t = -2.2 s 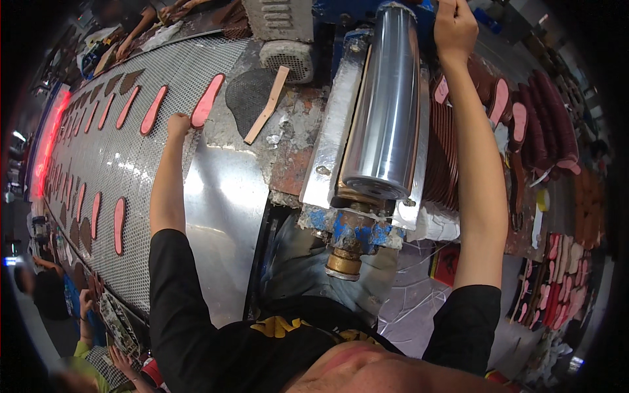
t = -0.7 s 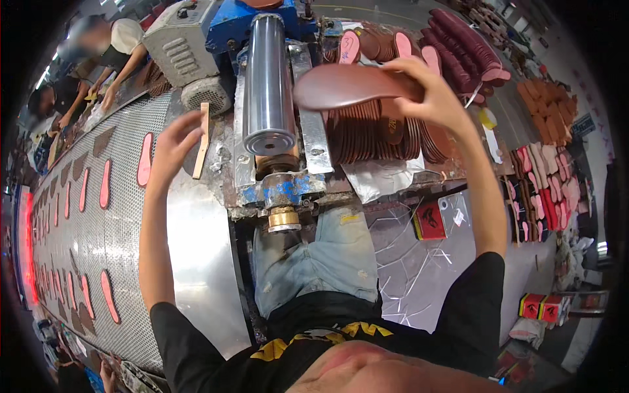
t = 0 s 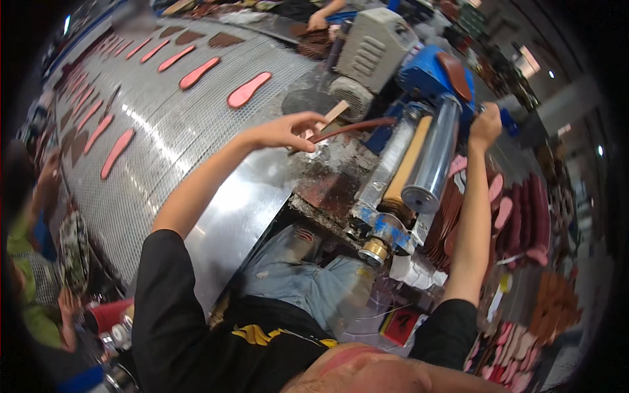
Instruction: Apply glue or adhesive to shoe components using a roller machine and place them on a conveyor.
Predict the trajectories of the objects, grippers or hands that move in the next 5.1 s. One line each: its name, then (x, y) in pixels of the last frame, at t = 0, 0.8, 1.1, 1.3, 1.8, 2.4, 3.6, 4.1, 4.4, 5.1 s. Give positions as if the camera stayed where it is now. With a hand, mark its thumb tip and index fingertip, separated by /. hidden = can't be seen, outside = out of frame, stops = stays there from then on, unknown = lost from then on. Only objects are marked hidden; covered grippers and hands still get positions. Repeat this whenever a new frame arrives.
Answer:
pink and brown insole: (354, 126) (142, 191) (140, 186) (145, 189) (159, 169) stops
pink and brown insole: hidden hidden hidden (452, 70) (466, 65) (457, 191) (205, 114) (257, 100) (263, 100) (267, 98)
left hand: (313, 153)/(326, 124) (145, 189)/(150, 186) (139, 187)/(145, 184) (152, 181)/(157, 180) (273, 171)/(271, 177) (346, 158)/(362, 123) (194, 107)/(197, 115) (248, 97)/(246, 102) (252, 102)/(249, 105) (257, 104)/(248, 104)
right hand: (490, 105)/(484, 102) (489, 104)/(482, 100) (493, 105)/(486, 99) (486, 97)/(484, 97) (478, 73)/(483, 70) (485, 214)/(483, 209) (485, 106)/(481, 100) stops

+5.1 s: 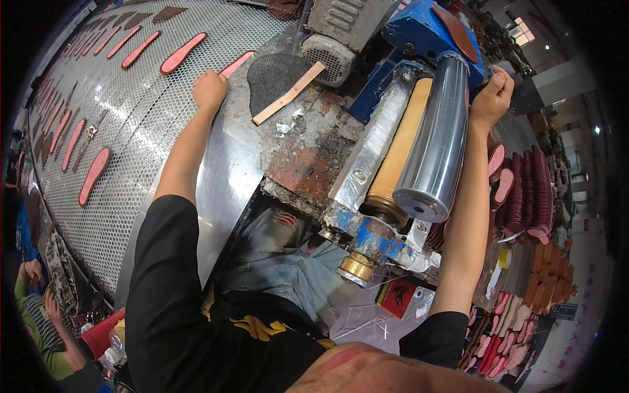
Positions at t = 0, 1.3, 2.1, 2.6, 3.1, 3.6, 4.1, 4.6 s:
pink and brown insole: (234, 67) (239, 64) (206, 63) stops
pink and brown insole: hidden (467, 213) (502, 215) (442, 153) (236, 140) (123, 187) (118, 188) (118, 189)
left hand: (220, 75)/(211, 77) (237, 60)/(230, 56) (352, 58)/(364, 45) (364, 133)/(398, 85) (234, 154)/(240, 124) (112, 188)/(119, 183) (112, 195)/(119, 188) (136, 170)/(141, 171)
right hand: (499, 72)/(494, 67) (447, 209)/(470, 205) (510, 235)/(510, 229) (505, 109)/(506, 107) (489, 62)/(485, 58) (494, 63)/(482, 62) (499, 63)/(492, 60) (499, 57)/(498, 60)

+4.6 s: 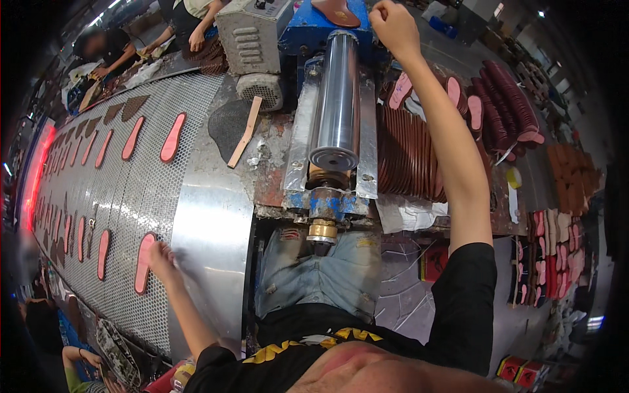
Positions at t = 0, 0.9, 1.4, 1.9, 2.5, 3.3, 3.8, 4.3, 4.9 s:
pink and brown insole: (145, 262) (127, 250) stops
pink and brown insole: (336, 11) (417, 112) (307, 114) (203, 150) (184, 152) (196, 131) (196, 128) stops
left hand: (155, 243)/(160, 242) (223, 189)/(233, 186) (281, 146)/(291, 86) (199, 163)/(205, 148) (170, 151)/(176, 156) (189, 143)/(184, 144) (191, 143)/(186, 147) (191, 142)/(184, 142) (185, 126)/(178, 130)
right hand: (378, 6)/(382, 8) (462, 127)/(449, 114) (397, 66)/(398, 55) (373, 17)/(374, 19) (382, 19)/(383, 20) (378, 18)/(379, 17) stops

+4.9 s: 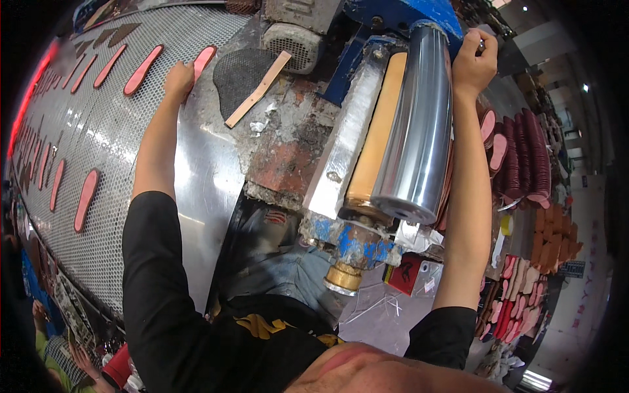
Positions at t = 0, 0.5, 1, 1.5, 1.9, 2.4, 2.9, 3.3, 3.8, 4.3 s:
pink and brown insole: (200, 65) (210, 58) (207, 71) stops
small bunch of brown and pink insoles: hidden hidden (458, 205) (464, 202) (426, 269) (323, 299) (330, 290) (351, 292) (377, 298) (481, 218)
left hand: (190, 63)/(182, 65) (205, 56)/(196, 53) (212, 124)/(205, 126) (220, 130)/(211, 136) (277, 217)/(286, 213) (300, 255)/(318, 272) (314, 277)/(298, 281) (319, 256)/(328, 284) (346, 283)/(340, 290) (302, 237)/(300, 248)
right hand: (473, 31)/(474, 30) (476, 34)/(476, 33) (462, 157)/(483, 146) (451, 217)/(461, 205) (444, 296)/(448, 275) (351, 310)/(337, 290) (362, 287)/(356, 275) (396, 307)/(394, 285) (355, 299)/(360, 286) (469, 220)/(494, 221)

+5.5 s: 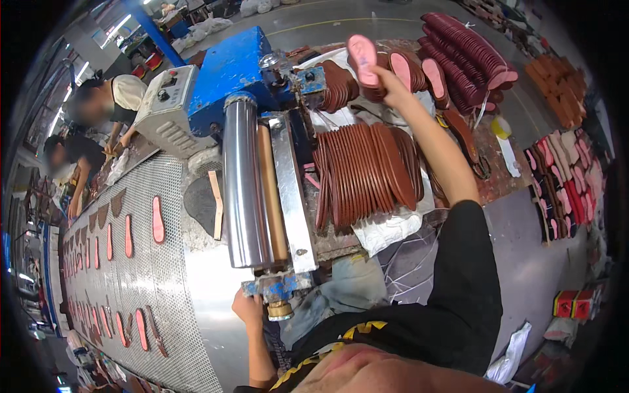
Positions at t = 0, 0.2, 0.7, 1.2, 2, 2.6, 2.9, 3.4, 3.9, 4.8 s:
stack of insoles with blue handwriting: (366, 65) (433, 154) (347, 338) (347, 339) (351, 332) (400, 342) (403, 347) (219, 60) (240, 49) (222, 57)
left hand: (253, 293)/(250, 291) (247, 281)/(258, 291) (298, 323)/(318, 317) (274, 321)/(315, 315) (337, 316)/(345, 320) (378, 350)/(374, 316) (391, 375)/(402, 352) (215, 278)/(223, 279) (231, 276)/(237, 285) (241, 247)/(226, 188)
right hand: (367, 69)/(362, 74) (456, 156)/(436, 154) (362, 340)/(340, 329) (369, 353)/(334, 323) (389, 332)/(379, 320) (402, 347)/(379, 324) (399, 377)/(376, 335) (192, 85)/(215, 15) (212, 60)/(232, 27) (341, 200)/(322, 154)

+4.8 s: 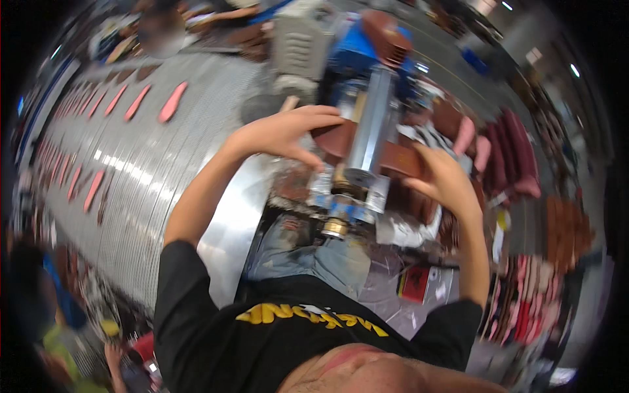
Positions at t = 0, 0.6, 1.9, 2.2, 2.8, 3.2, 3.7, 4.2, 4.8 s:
pink and brown insole: (371, 149) (232, 139) hidden hidden hidden hidden hidden hidden hidden
pink and brown insole: hidden hidden hidden hidden hidden hidden (414, 149) (325, 118) (236, 181)
left hand: (318, 167)/(341, 117) (209, 152)/(219, 143) (224, 160)/(222, 167) (233, 169)/(225, 184) (239, 174)/(228, 185) (237, 173)/(224, 187) (302, 117)/(307, 104) (295, 140)/(310, 101) (224, 185)/(233, 174)
right hand: (410, 181)/(418, 145) (388, 249)/(386, 236) (339, 264)/(353, 277) (365, 265)/(358, 273) (373, 203)/(373, 197) (460, 193)/(469, 186) (431, 166)/(433, 138) (442, 180)/(447, 167) (453, 211)/(468, 213)

